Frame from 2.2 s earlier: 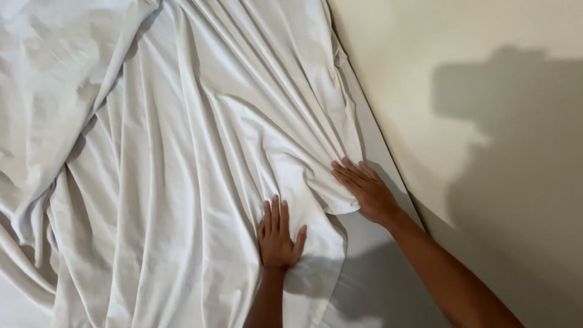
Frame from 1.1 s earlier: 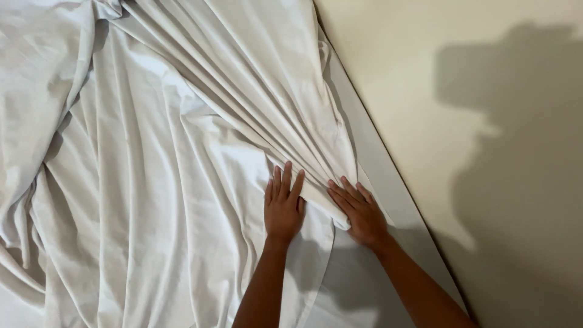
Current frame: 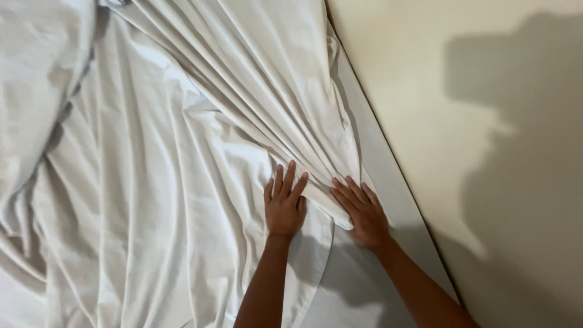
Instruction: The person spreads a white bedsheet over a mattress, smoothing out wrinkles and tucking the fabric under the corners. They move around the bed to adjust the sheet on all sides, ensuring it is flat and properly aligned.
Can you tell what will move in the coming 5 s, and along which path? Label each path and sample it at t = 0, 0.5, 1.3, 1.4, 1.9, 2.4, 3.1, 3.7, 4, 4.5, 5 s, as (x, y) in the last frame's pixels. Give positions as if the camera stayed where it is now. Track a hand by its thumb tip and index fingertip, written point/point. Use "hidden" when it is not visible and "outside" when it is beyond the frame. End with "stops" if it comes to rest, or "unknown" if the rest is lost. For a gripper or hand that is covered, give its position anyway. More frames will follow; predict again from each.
white bedsheet: (164, 146) (146, 144) (136, 133) (140, 130) (144, 123) (135, 120) (131, 117) (135, 129) (139, 132) (133, 134) (131, 136)
left hand: (300, 196)/(306, 175) (306, 200)/(310, 181) (327, 209)/(326, 162) (315, 195)/(321, 157) (300, 188)/(315, 159) (323, 211)/(308, 156) (316, 189)/(313, 165) (309, 182)/(312, 167) (317, 193)/(320, 180) (323, 209)/(308, 179) (274, 212)/(250, 182)
right hand: (342, 216)/(332, 188) (368, 202)/(343, 172) (359, 211)/(331, 180) (357, 215)/(329, 182) (338, 188)/(332, 163) (311, 155)/(316, 116) (318, 147)/(314, 127) (327, 152)/(321, 138) (341, 164)/(337, 152) (329, 182)/(331, 153) (293, 205)/(285, 164)

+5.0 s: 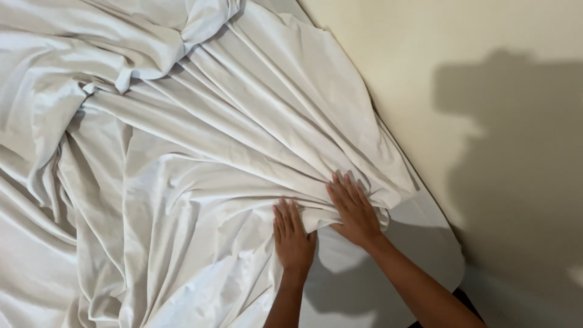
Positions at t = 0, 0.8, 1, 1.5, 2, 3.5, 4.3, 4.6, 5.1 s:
white bedsheet: (178, 150) (176, 141) (176, 138) (176, 129) (173, 144) (155, 148) (176, 161) (174, 165) (169, 168)
left hand: (313, 231)/(292, 201) (308, 220)/(288, 193) (306, 221)/(285, 194) (290, 214)/(279, 183) (282, 209)/(281, 182) (252, 243)/(229, 213) (240, 237)/(229, 208) (240, 240)/(230, 207) (236, 243)/(228, 207)
right hand: (332, 225)/(329, 183) (330, 199)/(314, 173) (330, 194)/(312, 173) (325, 190)/(309, 167) (324, 199)/(308, 168) (279, 238)/(273, 206) (267, 225)/(263, 196) (274, 218)/(261, 195) (276, 215)/(256, 194)

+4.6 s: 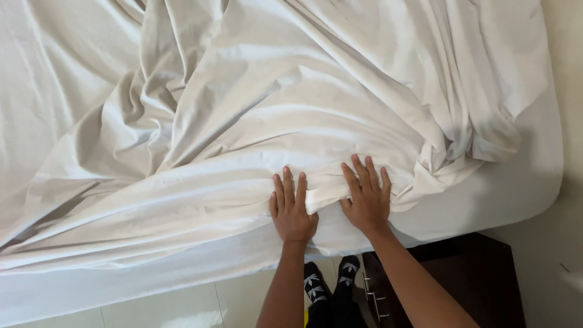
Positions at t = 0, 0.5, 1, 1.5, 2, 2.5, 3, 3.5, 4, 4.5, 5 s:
white bedsheet: (246, 109) (238, 112) (243, 106) (254, 109) (263, 115) (264, 114) (276, 141) (277, 144) (293, 153) (333, 321) outside
left hand: (304, 211)/(301, 172) (298, 213)/(298, 172) (300, 199)/(306, 166) (375, 238)/(381, 206) (362, 271)/(353, 231) (225, 248)/(213, 217) (212, 228)/(202, 193) (204, 226)/(199, 197) (213, 224)/(215, 194) (232, 267)/(268, 270) (108, 310)/outside
right hand: (348, 195)/(344, 166) (351, 191)/(336, 163) (354, 177)/(338, 150) (429, 219)/(409, 188) (404, 256)/(382, 220) (288, 255)/(283, 211) (252, 269)/(252, 215) (271, 262)/(265, 223) (267, 265)/(269, 230) outside outside

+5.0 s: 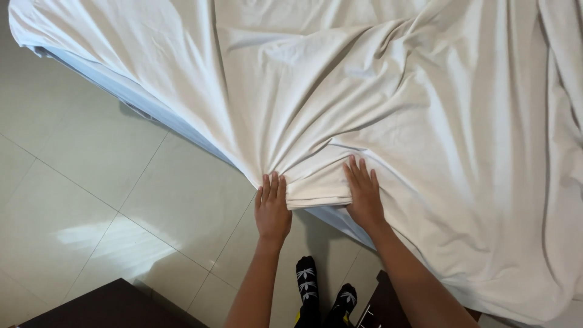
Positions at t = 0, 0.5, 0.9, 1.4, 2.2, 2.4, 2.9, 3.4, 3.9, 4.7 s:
white bedsheet: (364, 96) (444, 314) (289, 324) stops
left hand: (278, 202)/(281, 176) (290, 309)/(305, 290) outside outside outside outside outside outside outside outside
right hand: (349, 197)/(345, 163) outside outside outside outside outside outside outside outside outside

